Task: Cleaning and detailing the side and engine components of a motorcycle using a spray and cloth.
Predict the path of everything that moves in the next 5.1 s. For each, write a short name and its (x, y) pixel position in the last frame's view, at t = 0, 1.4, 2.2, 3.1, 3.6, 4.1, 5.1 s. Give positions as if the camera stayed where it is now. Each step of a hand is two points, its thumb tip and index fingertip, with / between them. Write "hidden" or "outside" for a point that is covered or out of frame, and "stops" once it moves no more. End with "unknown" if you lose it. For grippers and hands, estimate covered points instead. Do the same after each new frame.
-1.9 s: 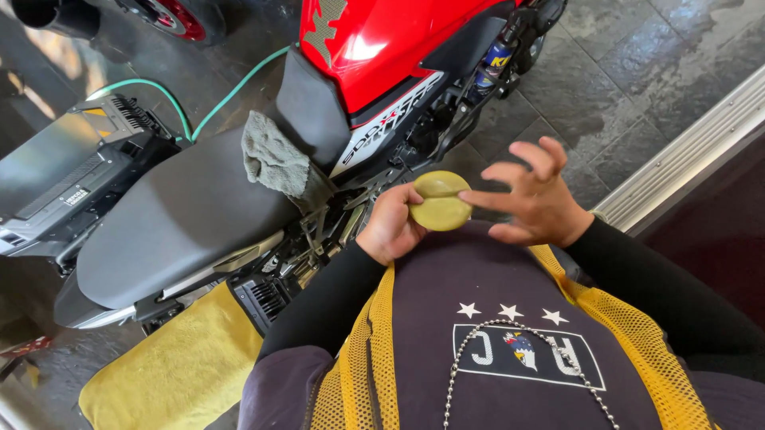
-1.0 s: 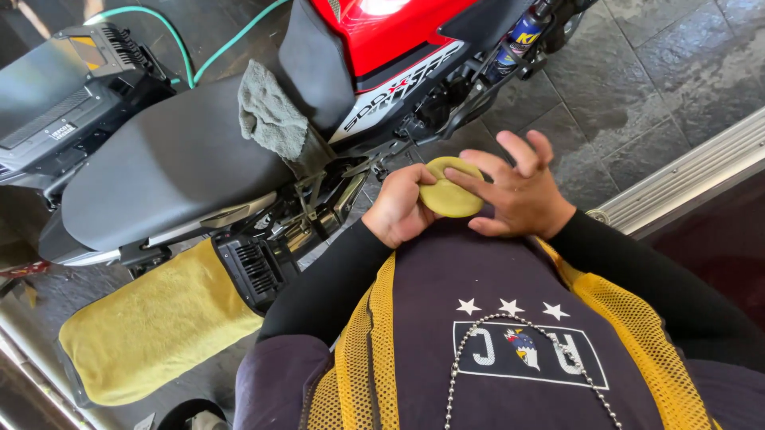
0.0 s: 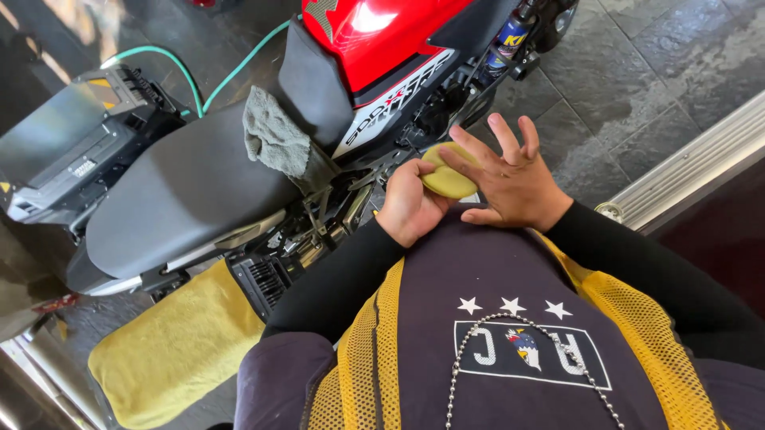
round yellow foam applicator pad: (449, 171) (462, 184) (576, 177) (645, 199) stops
left hand: (432, 165)/(457, 152) (447, 171)/(472, 165) (581, 159)/(588, 167) (591, 195)/(587, 196) (517, 146)/(521, 148) (401, 152)/(411, 162) (312, 99)/(291, 75)
right hand: (453, 214)/(444, 148) (516, 174)/(501, 159) (635, 195)/(637, 176) (568, 232)/(562, 225) (617, 136)/(607, 128) (545, 141)/(535, 138) (540, 20)/outside

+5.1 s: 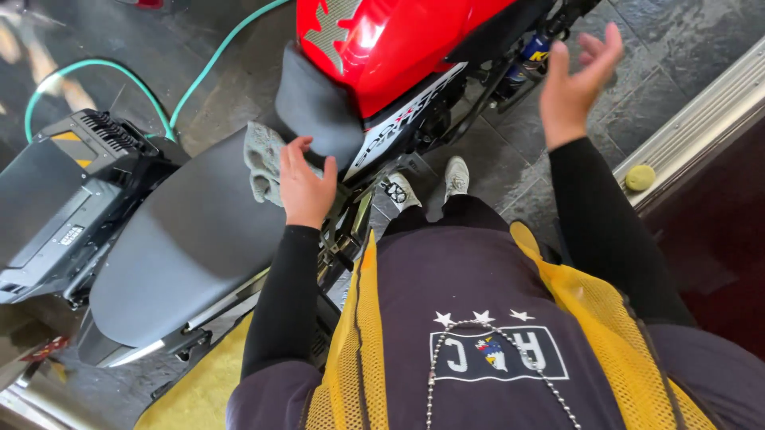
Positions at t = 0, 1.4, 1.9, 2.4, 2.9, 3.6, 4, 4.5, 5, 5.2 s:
blue spray bottle with black trigger: (531, 60) (498, 128) (503, 129) (454, 159) (408, 205) (410, 215) (469, 152) (429, 205) (361, 266) (333, 285)
left hand: (329, 159)/(304, 139) (403, 205)/(398, 188) (399, 218)/(395, 204) (409, 263)/(404, 248) (384, 306)/(379, 290) (381, 307)/(379, 293) (374, 312)/(371, 296) (397, 275)/(386, 255) (383, 265)/(353, 248) (351, 281)/(334, 273)
right hand: (559, 52)/(609, 27) (495, 98)/(508, 83) (495, 108)/(514, 82) (443, 166)/(445, 150) (403, 219)/(399, 201) (408, 222)/(401, 205) (454, 148)/(463, 138) (420, 218)/(415, 184) (341, 212)/(323, 172) (289, 187)/(273, 148)

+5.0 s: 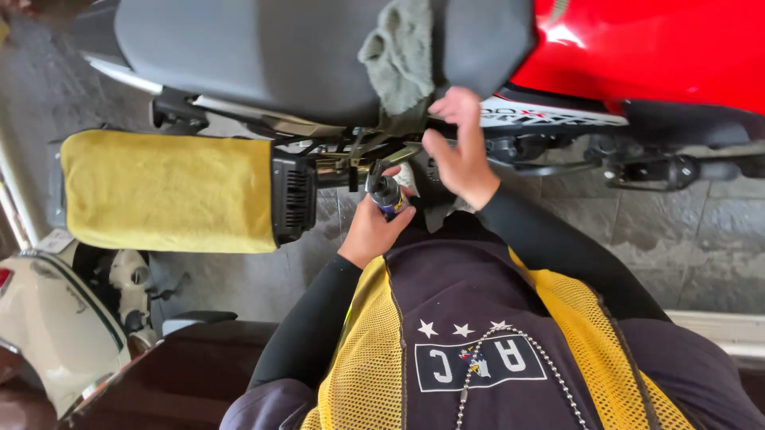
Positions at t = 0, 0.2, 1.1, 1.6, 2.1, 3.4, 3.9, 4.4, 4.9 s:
blue spray bottle with black trigger: (388, 197) (351, 188) (597, 213) (636, 251) (626, 239) (584, 174) (586, 169) (585, 122) (528, 127)
grey-green microfiber cloth: (402, 56) (402, 56) (581, 276) (673, 285) (662, 293) (655, 224) (683, 252) (647, 211) (595, 237)
left hand: (413, 212)/(401, 176) (378, 200)/(368, 180) (591, 244)/(616, 225) (639, 290)/(646, 266) (620, 276)/(647, 253) (580, 216)/(621, 187) (570, 202)/(588, 185) (566, 170)/(593, 137) (510, 163)/(546, 134)
right hand: (426, 138)/(451, 91) (399, 74)/(431, 26) (588, 311)/(613, 289) (730, 300)/outside (747, 328)/outside outside outside (725, 287)/outside (663, 306)/(661, 297)

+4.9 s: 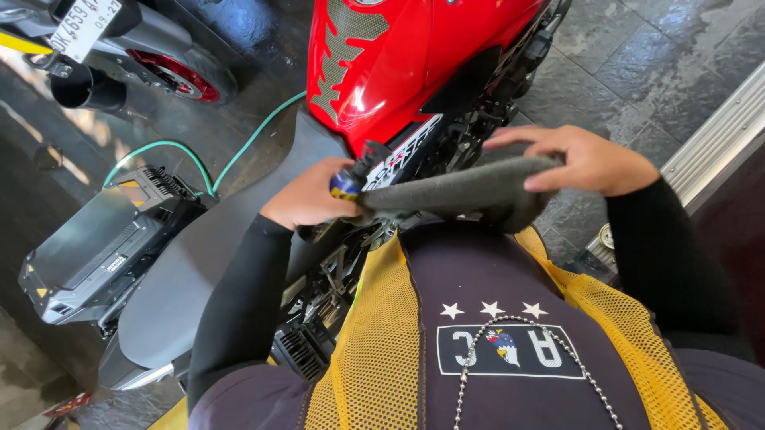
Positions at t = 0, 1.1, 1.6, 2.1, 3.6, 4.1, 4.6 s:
blue spray bottle with black trigger: (348, 185) (378, 178) (354, 209) (363, 211) (367, 210) (361, 204) (380, 215)
grey-green microfiber cloth: (466, 191) (420, 190) (458, 106) (464, 117) (429, 143) (448, 157) (433, 148)
left hand: (359, 209)/(365, 177) (385, 181)/(395, 170) (360, 208)/(366, 199) (370, 213)/(378, 200) (374, 213)/(380, 202) (381, 212)/(376, 200) (395, 221)/(388, 213)
right hand: (524, 191)/(523, 186) (424, 193)/(420, 180) (429, 119)/(433, 108) (436, 122)/(455, 99) (411, 151)/(416, 135) (427, 161)/(441, 143) (407, 160)/(416, 143)

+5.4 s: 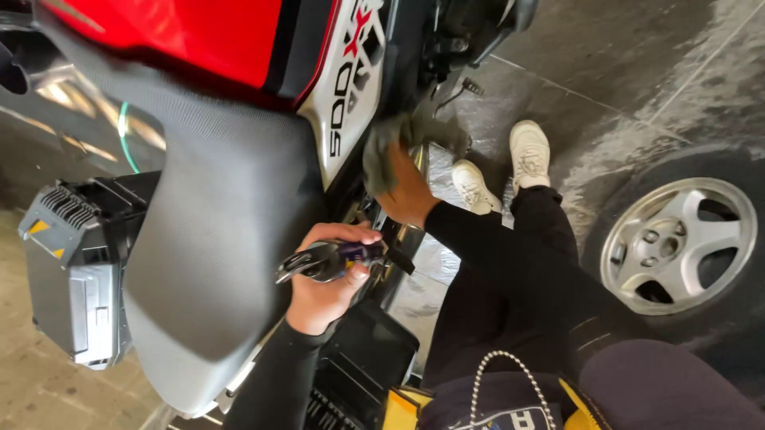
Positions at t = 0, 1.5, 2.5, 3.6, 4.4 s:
blue spray bottle with black trigger: (337, 258) (295, 210) (302, 197) (310, 202) (292, 215)
grey-green microfiber cloth: (394, 146) (426, 29) outside outside hidden
left hand: (370, 272)/(357, 241) (329, 222)/(305, 182) (332, 194)/(305, 172) (342, 196)/(310, 171) (328, 219)/(306, 193)
right hand: (371, 150)/(398, 102) (401, 69)/(426, 24) outside outside (424, 87)/(419, 68)

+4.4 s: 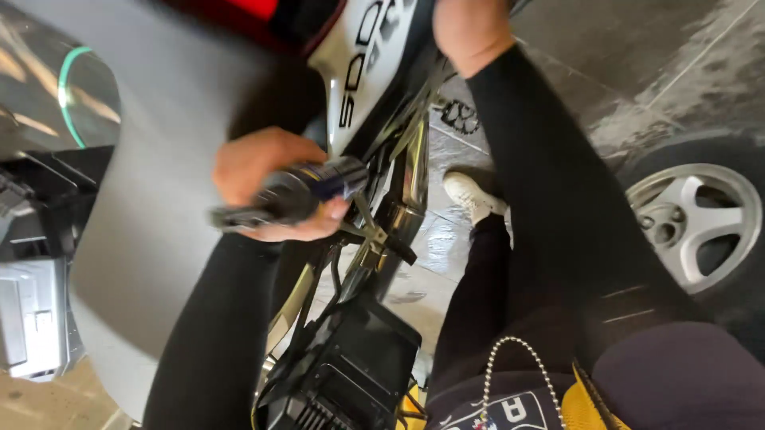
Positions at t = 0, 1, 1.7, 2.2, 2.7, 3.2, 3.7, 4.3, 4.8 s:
blue spray bottle with black trigger: (305, 191) (251, 275) (266, 260) (271, 260) (272, 252) (293, 164) (307, 167) (304, 216) (286, 277)
grey-green microfiber cloth: hidden (398, 105) (409, 99) (450, 45) (426, 66) outside (476, 9) (385, 138) (371, 146)
left hand: (352, 197)/(321, 164) (273, 279)/(260, 245) (288, 270)/(267, 236) (287, 269)/(269, 238) (304, 256)/(271, 223) (329, 168)/(289, 130) (334, 166)/(295, 134) (332, 229)/(304, 196) (321, 291)/(293, 262)
right hand: (438, 49)/(435, 25) (366, 175)/(373, 147) (377, 147)/(386, 119) (404, 92)/(426, 36) (405, 94)/(427, 34) (434, 3)/outside (413, 72)/(425, 14) (365, 197)/(355, 172) (389, 149)/(401, 117)

